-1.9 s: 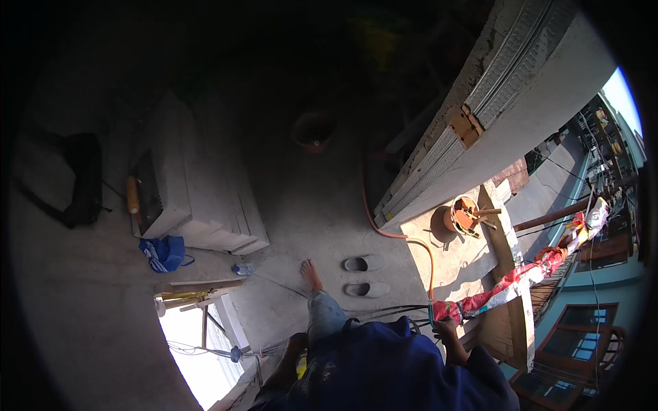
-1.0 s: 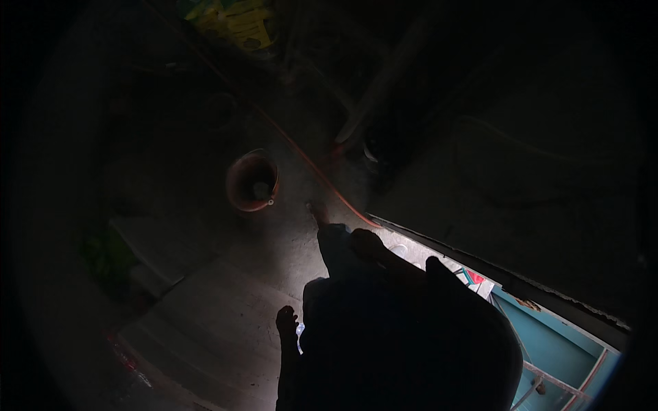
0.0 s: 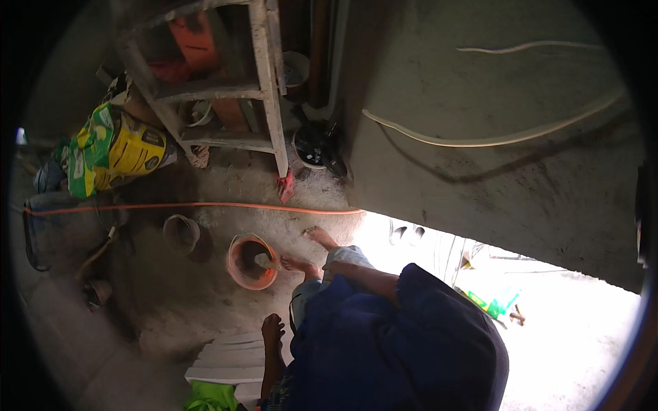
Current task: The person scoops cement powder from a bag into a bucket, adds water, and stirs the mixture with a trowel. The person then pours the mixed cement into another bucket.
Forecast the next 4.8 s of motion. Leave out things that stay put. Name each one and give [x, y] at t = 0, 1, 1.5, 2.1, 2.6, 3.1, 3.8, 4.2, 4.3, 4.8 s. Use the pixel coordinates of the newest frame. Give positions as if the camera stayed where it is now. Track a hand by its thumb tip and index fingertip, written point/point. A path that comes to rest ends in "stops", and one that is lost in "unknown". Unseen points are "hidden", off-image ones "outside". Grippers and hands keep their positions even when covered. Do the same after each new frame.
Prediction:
beige bucket with blue handle grip: [293, 70] [293, 70] [293, 70] [293, 70] [287, 64] [285, 45] [313, 15] [320, 18] [317, 26] [304, 130]
flat board wound with string: hidden hidden [288, 75] [288, 75] [288, 75] [287, 65] [309, 34] [322, 55] [325, 62] [324, 135]
left hand: [276, 315]/[278, 314] [232, 206]/[224, 196] [229, 91]/[227, 87] [225, 100]/[221, 96] [228, 98]/[224, 96] [220, 112]/[218, 108] [234, 105]/[226, 103] [236, 88]/[232, 86] [236, 85]/[232, 84] [269, 143]/[275, 145]
right hand: [319, 259]/[319, 256] [322, 190]/[322, 189] [303, 130]/[303, 129] [292, 101]/[296, 100] [274, 60]/[275, 63] [270, 36]/[270, 39] [320, 10]/[310, 13] [349, 21]/[332, 23] [355, 28]/[336, 28] [342, 97]/[319, 114]

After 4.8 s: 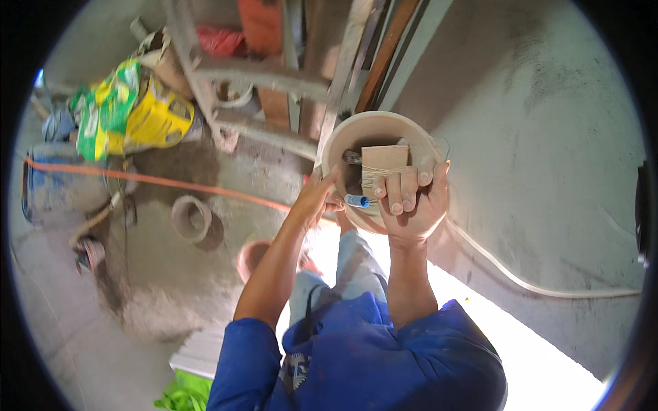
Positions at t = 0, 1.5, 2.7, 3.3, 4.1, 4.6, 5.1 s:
beige bucket with blue handle grip: [382, 171] [310, 298] [325, 283] [328, 283] [320, 291] stops
flat board wound with string: [385, 167] [308, 293] [332, 284] [335, 291] [293, 257] [307, 260] [342, 240]
small metal scraper: [353, 157] [288, 307] [309, 286] [313, 282] [306, 286] stops
left hand: [332, 167]/[331, 164] [300, 326]/[289, 315] [313, 303]/[312, 301] [318, 304]/[314, 301] [301, 306]/[297, 303] [290, 264]/[283, 267] [287, 284]/[276, 281]
right hand: [448, 163]/[429, 182] [308, 293]/[294, 285] [338, 285]/[338, 285] [341, 294]/[342, 289] [300, 267]/[299, 258] [311, 268]/[311, 262] [346, 246]/[346, 241]

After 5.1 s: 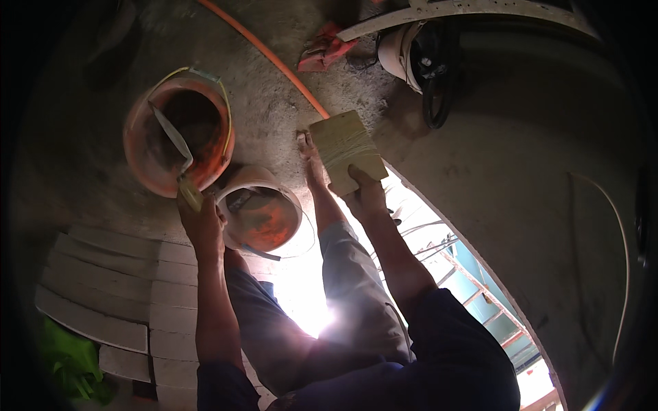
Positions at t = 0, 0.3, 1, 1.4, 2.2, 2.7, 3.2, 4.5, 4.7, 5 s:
beige bucket with blue handle grip: [259, 214] [259, 214] [259, 214] [259, 214] [259, 214] [259, 214] [259, 214] [80, 338] [73, 349] [111, 391]
trowel with wooden handle: [178, 149] [182, 196] [173, 235] [175, 238] [199, 211] [294, 176] [362, 126] [268, 263] [138, 355] [134, 375]
flat board wound with string: [347, 152] [398, 109] [370, 107] stops
small metal scraper: [240, 198] [240, 198] [260, 202] [301, 176] [390, 127] [375, 103] stops
left hand: [212, 197]/[191, 182] [224, 234]/[208, 230] [217, 259]/[208, 258] [216, 262]/[205, 260] [229, 256]/[215, 255] [300, 245]/[285, 228] [230, 220]/[210, 212] [94, 342]/[82, 322] [86, 351]/[78, 330] [116, 383]/[97, 355]
right hand: [352, 167]/[348, 157] [393, 125]/[383, 122] [258, 192]/[255, 196] [254, 186]/[248, 188] [376, 122]/[376, 126] [310, 216]/[304, 210] [352, 148]/[356, 151] [270, 309]/[290, 298] [211, 383]/[208, 363] [148, 380]/[152, 358]

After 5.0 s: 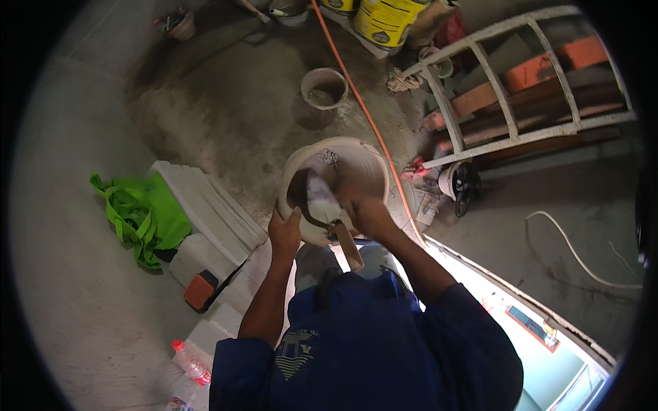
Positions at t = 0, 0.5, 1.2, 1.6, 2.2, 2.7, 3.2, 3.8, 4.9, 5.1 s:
beige bucket with blue handle grip: [333, 190] [402, 213] [430, 209] [421, 217] [430, 221] [422, 222] [433, 212] [432, 203] [405, 202] [408, 196]
trowel with wooden handle: [327, 209] [369, 216] [380, 210] [385, 219] [379, 231] [349, 227] [384, 219] [435, 199] [449, 178] [464, 180]
left hand: [297, 208]/[284, 198] [364, 224]/[352, 213] [397, 219]/[386, 210] [385, 222]/[375, 215] [396, 229]/[381, 218] [385, 226]/[371, 216] [399, 214]/[389, 203] [403, 208]/[391, 195] [381, 220]/[369, 211] [384, 215]/[371, 206]
right hand: [346, 207]/[350, 206] [380, 193]/[380, 190] [386, 189]/[386, 183] [380, 210]/[379, 204] [401, 217]/[405, 212] [371, 207]/[374, 204] [400, 202]/[397, 202] [489, 206]/[488, 205] [454, 215]/[460, 209] [453, 218]/[455, 212]

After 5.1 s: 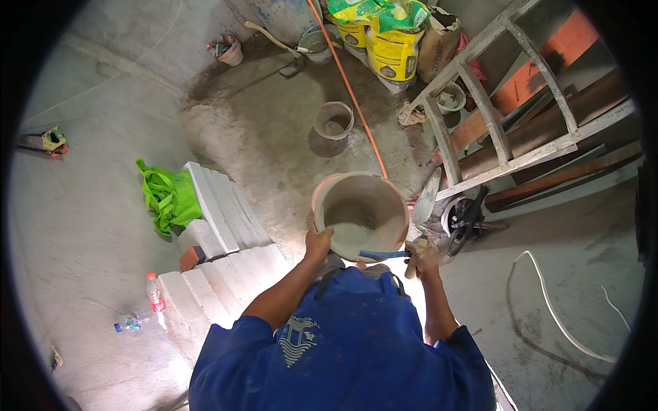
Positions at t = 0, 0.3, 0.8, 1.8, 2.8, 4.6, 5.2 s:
beige bucket with blue handle grip: [361, 216] [377, 222] [366, 206] [205, 108] [270, 132] [238, 77] [218, 95]
trowel with wooden handle: [425, 206] [403, 188] [371, 128] [210, 54] [306, 82] [242, 107] [220, 129]
left hand: [333, 229]/[327, 221] [357, 230]/[345, 210] [363, 243]/[368, 223] [181, 135]/[193, 126] [258, 146]/[251, 128] [210, 112]/[210, 99] [204, 119]/[198, 107]
right hand: [406, 243]/[413, 238] [390, 231]/[399, 223] [355, 187]/[364, 180] [212, 94]/[218, 88] [283, 121]/[301, 112] [249, 125]/[251, 121] [234, 157]/[239, 154]

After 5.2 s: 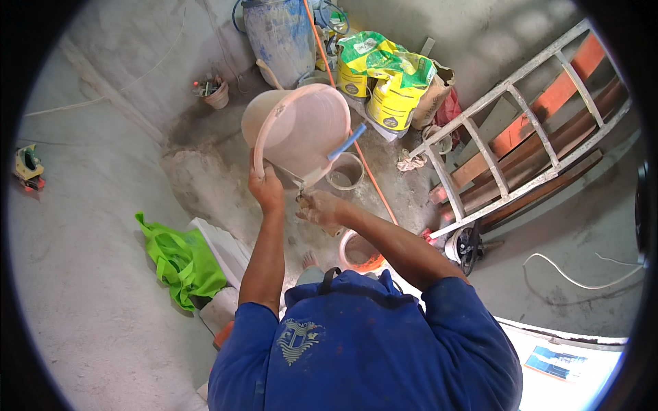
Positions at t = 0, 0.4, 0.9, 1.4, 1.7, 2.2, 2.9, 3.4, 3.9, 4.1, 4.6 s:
beige bucket with blue handle grip: [298, 134] [319, 137] [305, 137] [306, 148] [314, 144] [299, 145] [288, 143] [271, 148] [254, 126] [251, 119] [229, 117]
trowel with wooden handle: [290, 175] [310, 171] [310, 180] [320, 170] [311, 172] [293, 188] [304, 151] [268, 152] [250, 121] [249, 128] [238, 117]
left hand: [276, 161]/[266, 143] [279, 160]/[270, 143] [274, 162]/[264, 145] [273, 170]/[264, 154] [280, 163]/[272, 150] [270, 165]/[261, 155] [258, 162]/[250, 153] [238, 168]/[236, 165] [224, 150]/[224, 151] [223, 141]/[223, 142] [207, 140]/[206, 142]
right hand: [313, 209]/[315, 206] [327, 210]/[326, 202] [325, 209]/[327, 203] [320, 188]/[319, 175] [316, 196]/[321, 191] [304, 225]/[310, 219] [303, 177]/[310, 175] [273, 182]/[280, 179] [253, 155]/[261, 152] [256, 148]/[260, 143] [257, 142]/[260, 135]

